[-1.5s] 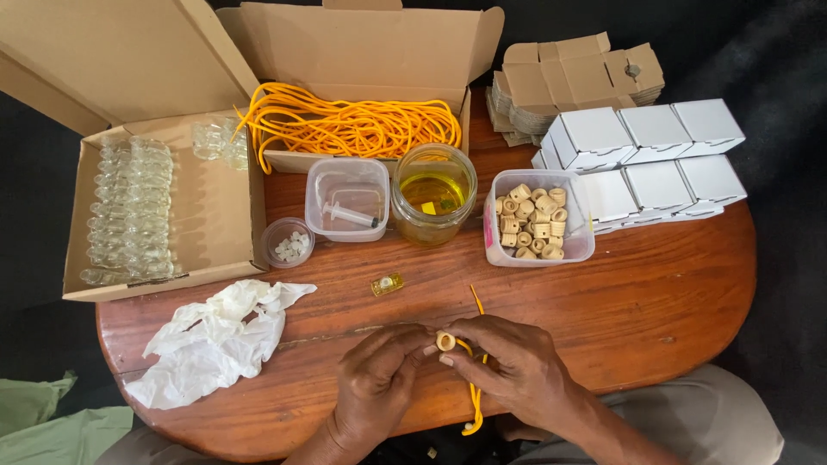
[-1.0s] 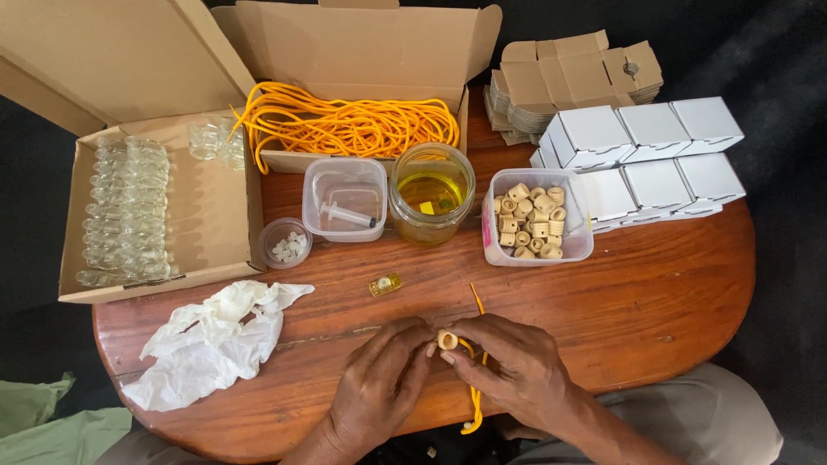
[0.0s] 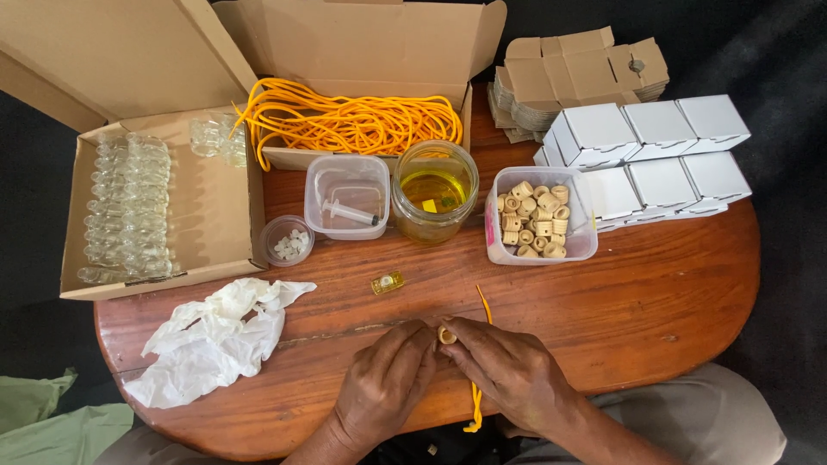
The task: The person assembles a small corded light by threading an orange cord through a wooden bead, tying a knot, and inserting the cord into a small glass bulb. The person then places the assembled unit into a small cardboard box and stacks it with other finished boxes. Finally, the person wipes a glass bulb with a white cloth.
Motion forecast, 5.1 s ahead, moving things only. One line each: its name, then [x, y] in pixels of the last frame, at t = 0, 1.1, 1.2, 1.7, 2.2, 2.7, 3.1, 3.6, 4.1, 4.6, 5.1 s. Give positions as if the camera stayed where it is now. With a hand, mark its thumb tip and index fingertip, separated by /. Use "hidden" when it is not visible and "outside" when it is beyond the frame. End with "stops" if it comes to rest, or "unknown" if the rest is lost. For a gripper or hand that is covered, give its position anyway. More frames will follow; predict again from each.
cylindrical wooden cap: [447, 335] [480, 319] [473, 326] [431, 332] [416, 339] [416, 337] [420, 340] [367, 339] [411, 341] [450, 340] [451, 340]
short orange cord: [477, 387] [488, 330] [489, 336] [459, 334] [457, 340] [453, 337] [453, 337] [448, 325] [454, 320] [434, 342] [434, 340]
tiny wooden bead: [470, 425] [475, 345] [468, 353] [478, 348] [488, 343] [480, 337] [466, 341] [542, 309] [607, 286] stops
left hand: [429, 345]/[432, 333] [312, 337]/[313, 337] [377, 368]/[371, 320] [419, 351]/[430, 326] [399, 348]/[411, 346] [393, 348]/[407, 340] [399, 350]/[406, 349] [353, 346]/[342, 358] [396, 348]/[405, 348] [384, 354]/[397, 352] [360, 349]/[368, 351]
right hand: [452, 353]/[446, 321] [483, 330]/[473, 312] [469, 336]/[465, 324] [465, 346]/[461, 329] [494, 342]/[475, 320] [485, 339]/[470, 327] [457, 349]/[448, 320] [540, 317]/[544, 321] [469, 347]/[463, 317] [443, 341]/[442, 329] [447, 341]/[441, 329]

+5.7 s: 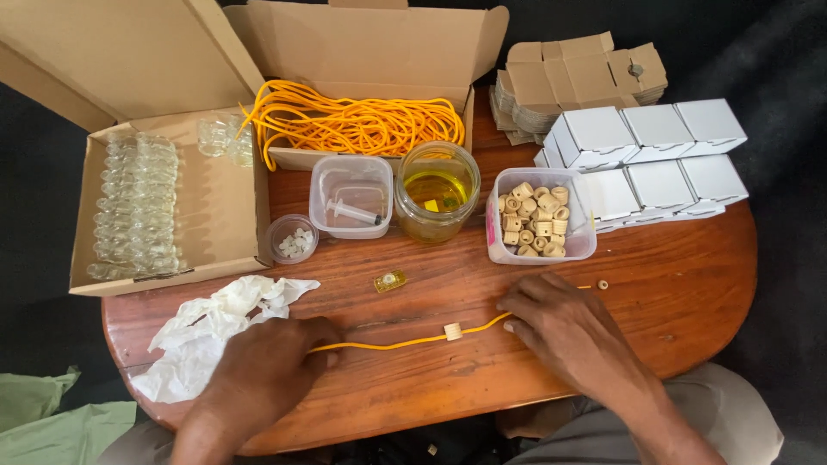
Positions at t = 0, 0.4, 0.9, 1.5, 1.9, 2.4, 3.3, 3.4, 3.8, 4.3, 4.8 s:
cylindrical wooden cap: [452, 332] [443, 308] [460, 316] [458, 332] stops
short orange cord: [433, 338] [420, 305] [435, 304] [439, 319] [437, 325] [441, 337] [443, 345] stops
left hand: [338, 357]/[341, 344] [323, 318]/[327, 281] [423, 373]/[449, 343] [445, 363]/[456, 350] [442, 360]/[437, 365] [439, 360]/[440, 381] [448, 374]/[444, 383] [458, 383]/[458, 338] [448, 364]/[455, 361] [448, 363]/[458, 367] [446, 369]/[450, 370]
right hand: [506, 320]/[500, 312] [502, 334]/[498, 326] [474, 355]/[463, 340] [439, 375]/[479, 390] [441, 375]/[439, 360] [487, 360]/[469, 344] [472, 357]/[474, 357] [470, 359]/[468, 354] [464, 366]/[455, 342] [467, 368]/[457, 346] [506, 348]/[498, 354]

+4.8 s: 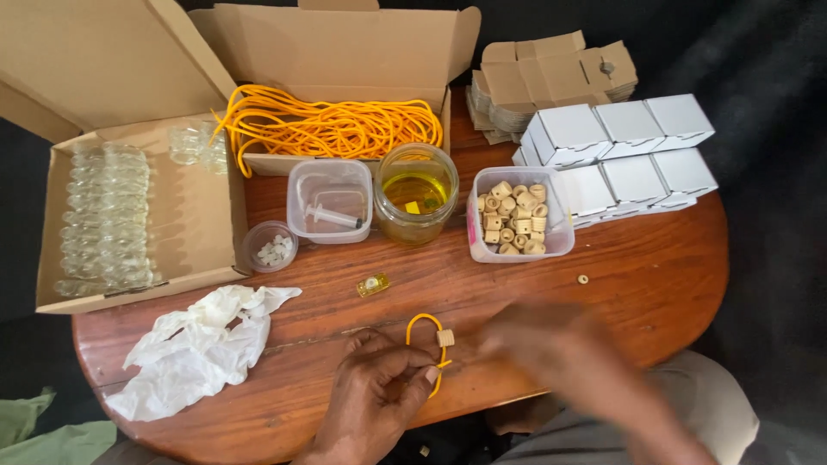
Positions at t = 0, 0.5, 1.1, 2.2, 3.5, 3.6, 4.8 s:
cylindrical wooden cap: [446, 338] [446, 341] [440, 343] [441, 341] [428, 360] [430, 358] [430, 350]
short orange cord: [435, 349] [435, 350] [430, 357] [429, 360] [464, 353] [480, 332] [513, 315]
tiny wooden bead: [583, 279] [582, 276] [444, 362] [429, 367] [440, 360] hidden hidden
left hand: [434, 371]/[438, 372] [432, 365]/[434, 366] [435, 374]/[444, 371] [440, 376]/[444, 348] [443, 366]/[442, 339] [442, 364]/[436, 318] [433, 361]/[428, 331]
right hand: [492, 348]/[484, 354] [587, 280]/[578, 268] [453, 361]/[449, 357] [445, 364]/[444, 366] [464, 360]/[459, 324] [444, 377]/[438, 348] [454, 352]/[444, 348]

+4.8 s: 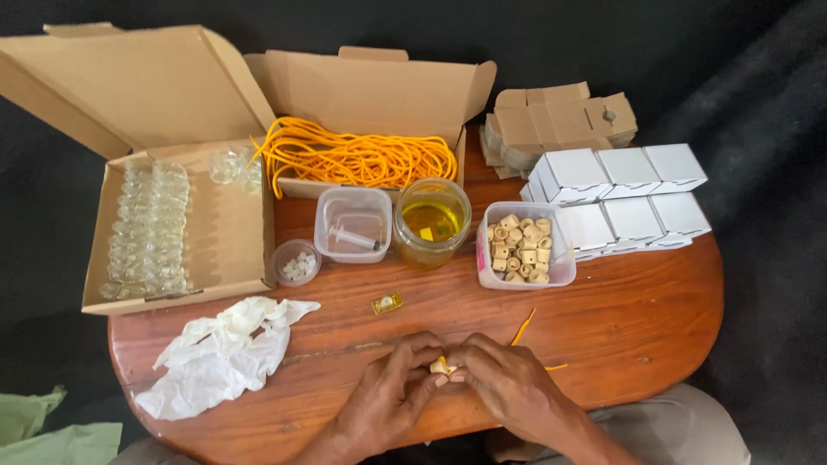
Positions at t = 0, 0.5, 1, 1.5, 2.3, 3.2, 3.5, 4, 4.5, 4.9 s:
cylindrical wooden cap: [438, 368] [440, 368] [441, 367] [439, 364] [437, 364] [451, 336] [463, 317] [444, 322] stops
short orange cord: [517, 338] [467, 360] [477, 361] [465, 362] [475, 349] [533, 322] [552, 313] [531, 319] stops
small glass bottle of yellow liquid: [386, 304] [386, 304] [386, 304] [386, 304] [386, 304] [436, 333] [411, 311] [376, 301] [452, 388] [384, 307]
left hand: [441, 378]/[436, 350] [440, 381]/[452, 350] [442, 377]/[451, 349] [442, 370]/[451, 350] [418, 351]/[430, 339] [443, 342]/[444, 324] [424, 318]/[425, 309] [389, 313]/[390, 307] [456, 400]/[474, 389] [400, 313]/[403, 319]
right hand: [461, 371]/[451, 366] [461, 361]/[459, 359] [463, 366]/[465, 363] [463, 367]/[456, 363] [436, 382]/[434, 355] [457, 335]/[437, 324] [465, 325]/[457, 310] [442, 326]/[442, 321] stops

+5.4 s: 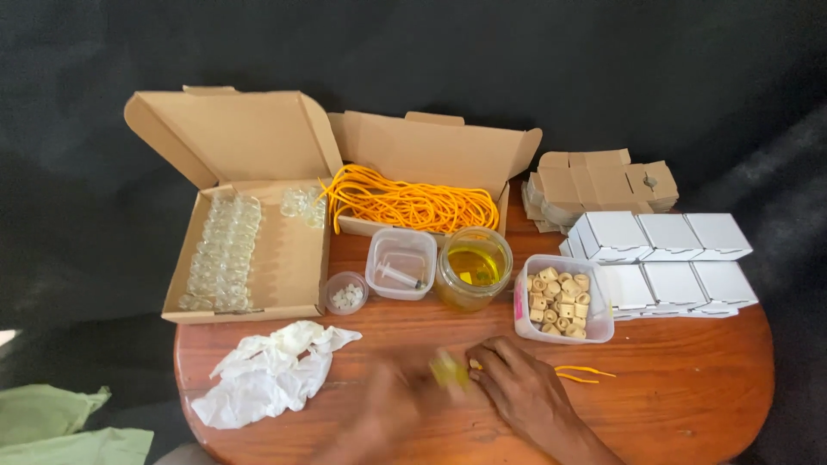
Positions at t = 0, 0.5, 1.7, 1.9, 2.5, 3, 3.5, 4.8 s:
cylindrical wooden cap: [476, 366] [474, 364] [474, 385] stops
short orange cord: [561, 371] [560, 370] [566, 371] [574, 371] [561, 364] [566, 368] [558, 361] [501, 390]
small glass bottle of yellow liquid: [450, 372] [452, 383] [456, 390] [458, 392] [456, 393] [457, 393] [458, 395] hidden
left hand: [461, 379]/[459, 378] [469, 404]/[463, 397] [465, 399]/[473, 381] [468, 399]/[471, 386] [462, 399]/[476, 378] [469, 399]/[475, 379] [463, 399]/[473, 382] [476, 391]/[478, 384]
right hand: [475, 370]/[472, 359] [474, 371]/[470, 358] [480, 389]/[470, 372] [470, 407]/[474, 359] [477, 396]/[492, 392] [476, 397]/[471, 373] [483, 397]/[476, 382] [486, 391]/[483, 393]

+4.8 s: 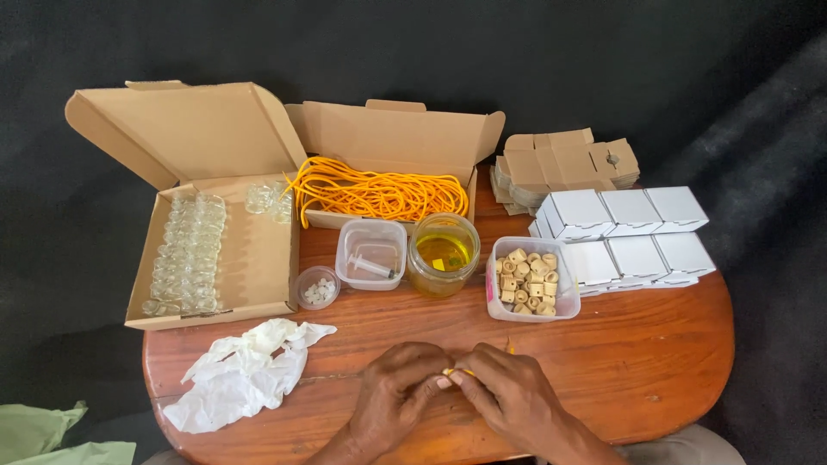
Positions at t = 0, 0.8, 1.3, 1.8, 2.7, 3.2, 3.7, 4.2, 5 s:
cylindrical wooden cap: [447, 372] [426, 352] [411, 333] [394, 328] [389, 311] stops
short orange cord: [472, 372] [469, 347] [463, 350] [451, 340] [436, 317] [438, 316] [426, 318] stops
tiny wooden bead: hidden [432, 350] [420, 332] [403, 327] [397, 308] stops
small glass bottle of yellow liquid: hidden [414, 359] [402, 340] [384, 334] [379, 323] stops
flat unfolded cardboard box: [567, 161] [567, 161] [567, 161] [567, 161] [574, 160] [573, 158] [553, 182] [465, 404] [480, 427]
left hand: [448, 375]/[451, 369] [432, 359]/[434, 343] [422, 342]/[417, 320] [406, 339]/[404, 316] [395, 322]/[392, 308] [394, 333]/[391, 305] [408, 407]/[428, 353] [450, 398]/[450, 377] [429, 380]/[434, 370]
right hand: [458, 375]/[456, 376] [493, 350]/[501, 347] [467, 417]/[439, 438] unknown

